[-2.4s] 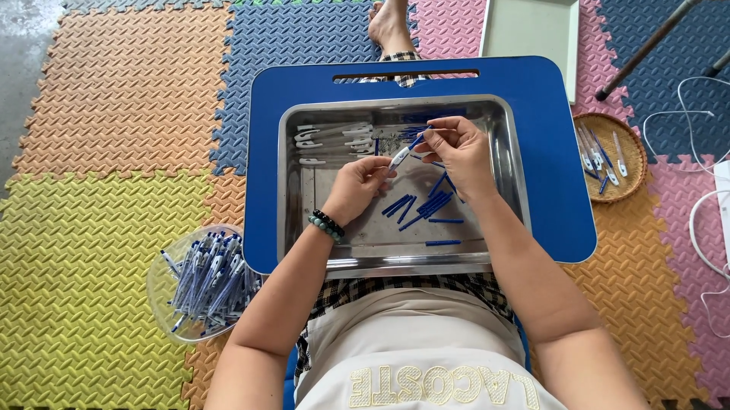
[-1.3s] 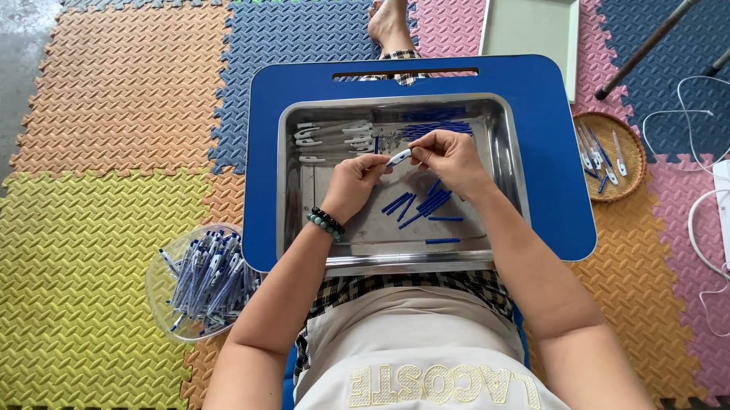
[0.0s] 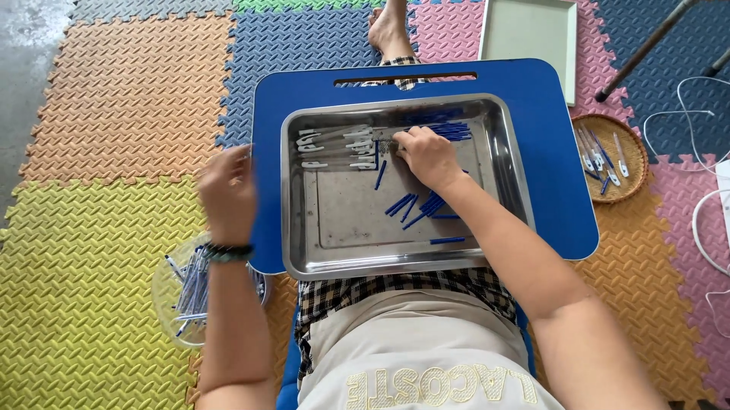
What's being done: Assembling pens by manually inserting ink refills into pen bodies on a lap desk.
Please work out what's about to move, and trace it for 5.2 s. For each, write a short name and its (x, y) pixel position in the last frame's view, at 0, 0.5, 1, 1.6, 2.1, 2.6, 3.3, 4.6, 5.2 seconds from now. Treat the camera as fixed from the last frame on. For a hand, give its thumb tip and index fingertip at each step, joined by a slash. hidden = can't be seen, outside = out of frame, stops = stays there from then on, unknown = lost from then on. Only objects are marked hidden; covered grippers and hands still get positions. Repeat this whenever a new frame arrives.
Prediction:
clear pen body with white clip: (326, 165) hidden hidden (384, 159) (380, 154) (383, 158) (384, 163) (399, 169) (390, 171)
left hand: (250, 156)/(250, 146) (351, 176)/(350, 166) (346, 170)/(346, 166) (379, 173)/(380, 160) (397, 155)/(397, 156) (396, 163)/(399, 164) (400, 167)/(401, 168) (397, 171)/(405, 161) (390, 171)/(395, 159)
right hand: (402, 151)/(398, 140) (409, 148)/(414, 147) (435, 141)/(434, 144) (428, 145)/(431, 146) (408, 156)/(412, 154) (405, 168)/(406, 166) (406, 166)/(408, 164) (425, 148)/(425, 146) (452, 167)/(459, 161)

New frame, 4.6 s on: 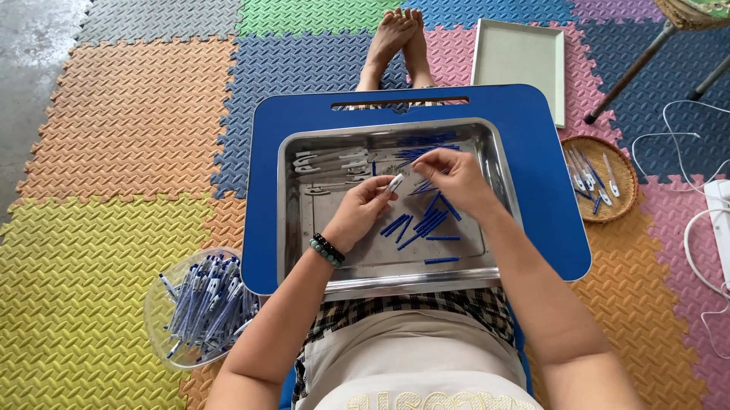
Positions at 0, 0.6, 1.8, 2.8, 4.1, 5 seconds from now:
left hand: (388, 189)/(396, 180) (381, 189)/(386, 178) (389, 197)/(397, 182) (393, 201)/(397, 180) (379, 195)/(386, 184) (268, 181)/(272, 166)
right hand: (415, 167)/(415, 166) (442, 184)/(448, 178) (428, 166)/(422, 158) (414, 156)/(417, 141) (417, 156)/(412, 157) (403, 188)/(403, 185)

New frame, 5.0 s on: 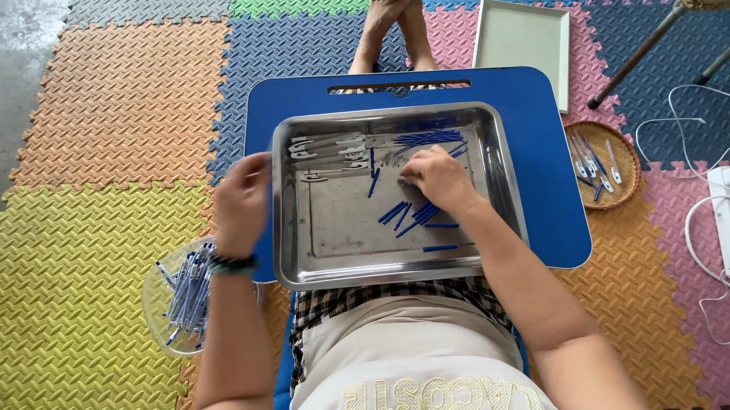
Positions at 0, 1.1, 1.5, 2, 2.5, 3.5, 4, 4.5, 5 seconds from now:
clear pen body with white clip: (325, 177) (328, 158) (329, 151) (378, 165) (389, 169) (386, 170) (373, 163) (381, 165) (382, 165)
blue ink refill: hidden hidden hidden hidden hidden hidden (428, 174) (416, 147) (410, 147)
left hand: (265, 170)/(269, 154) (319, 184)/(314, 180) (353, 155)/(347, 147) (376, 176)/(382, 162) (385, 181)/(390, 164) (384, 181)/(388, 164) (372, 169)/(376, 152) (377, 174)/(381, 156) (377, 177)/(383, 158)
right hand: (403, 177)/(403, 174) (419, 160)/(410, 155) (414, 158)/(415, 151) (419, 153)/(423, 149) (406, 150)/(410, 145) (416, 162)/(410, 150) (440, 170)/(448, 165) (432, 139)/(428, 140) (426, 138)/(424, 137)

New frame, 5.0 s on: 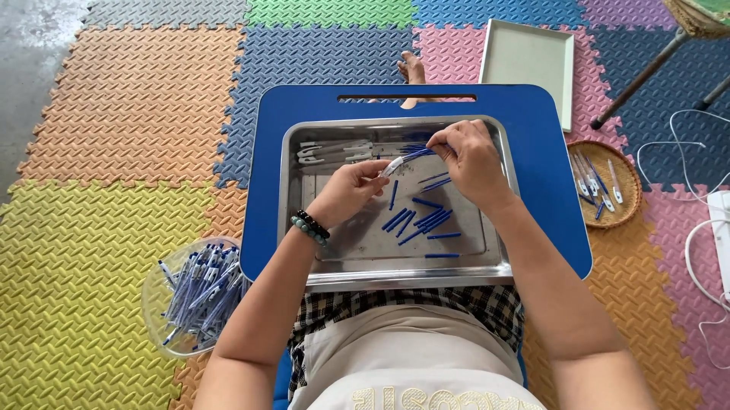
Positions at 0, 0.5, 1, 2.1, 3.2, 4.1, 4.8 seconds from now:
clear pen body with white clip: (388, 170) (386, 179) (389, 184) (386, 188) (395, 173) (244, 156) hidden
left hand: (382, 182)/(389, 163) (382, 192)/(387, 172) (385, 197)/(390, 179) (383, 199)/(388, 179) (376, 193)/(382, 183) (237, 178)/(238, 165) (284, 148)/(287, 139)
right hand: (432, 145)/(430, 144) (431, 146)/(428, 144) (405, 168)/(390, 162) (416, 165)/(410, 162) (415, 157)/(415, 159) (412, 155)/(409, 154) (404, 168)/(404, 165)

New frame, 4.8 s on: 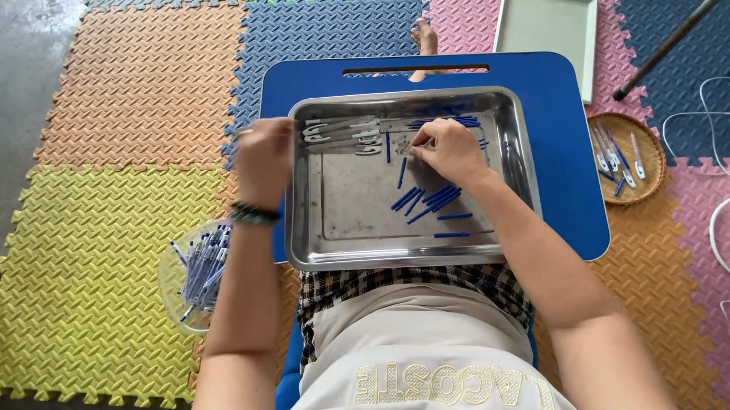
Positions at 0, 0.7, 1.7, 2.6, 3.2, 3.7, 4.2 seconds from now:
clear pen body with white clip: hidden (359, 138) (405, 146) (394, 147) (399, 153) stops
left hand: (291, 132)/(293, 122) (342, 156)/(345, 144) (400, 173)/(401, 161) (392, 171)/(393, 159) (394, 178)/(396, 166) (387, 179)/(388, 167) (385, 176)/(389, 167)
right hand: (415, 150)/(415, 146) (424, 136)/(424, 130) (424, 123)/(431, 117) (426, 121)/(416, 116) (417, 136)/(415, 130) (440, 141)/(436, 138) (441, 138)/(443, 133)

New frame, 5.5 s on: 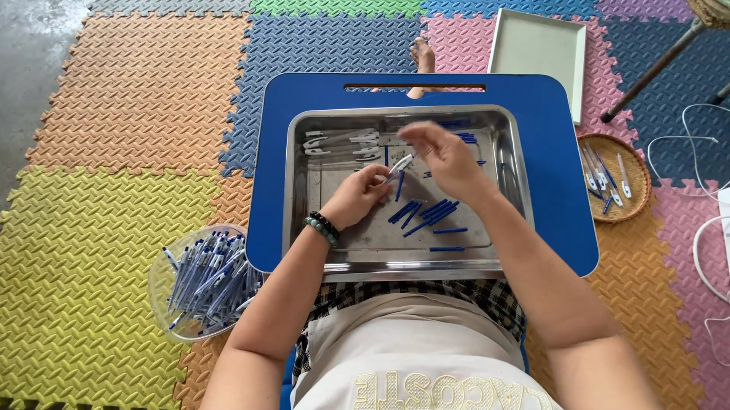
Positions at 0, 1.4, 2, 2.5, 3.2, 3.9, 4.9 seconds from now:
left hand: (384, 187)/(395, 177) (384, 192)/(392, 177) (382, 190)/(391, 176) (383, 191)/(392, 175) (386, 191)/(394, 177) (388, 192)/(396, 178) (380, 202)/(386, 177)
right hand: (413, 141)/(398, 136) (433, 140)/(436, 138) (434, 140)/(433, 137) (432, 140)/(436, 138) (428, 145)/(430, 141) (435, 139)/(439, 139) (350, 201)/(337, 192)

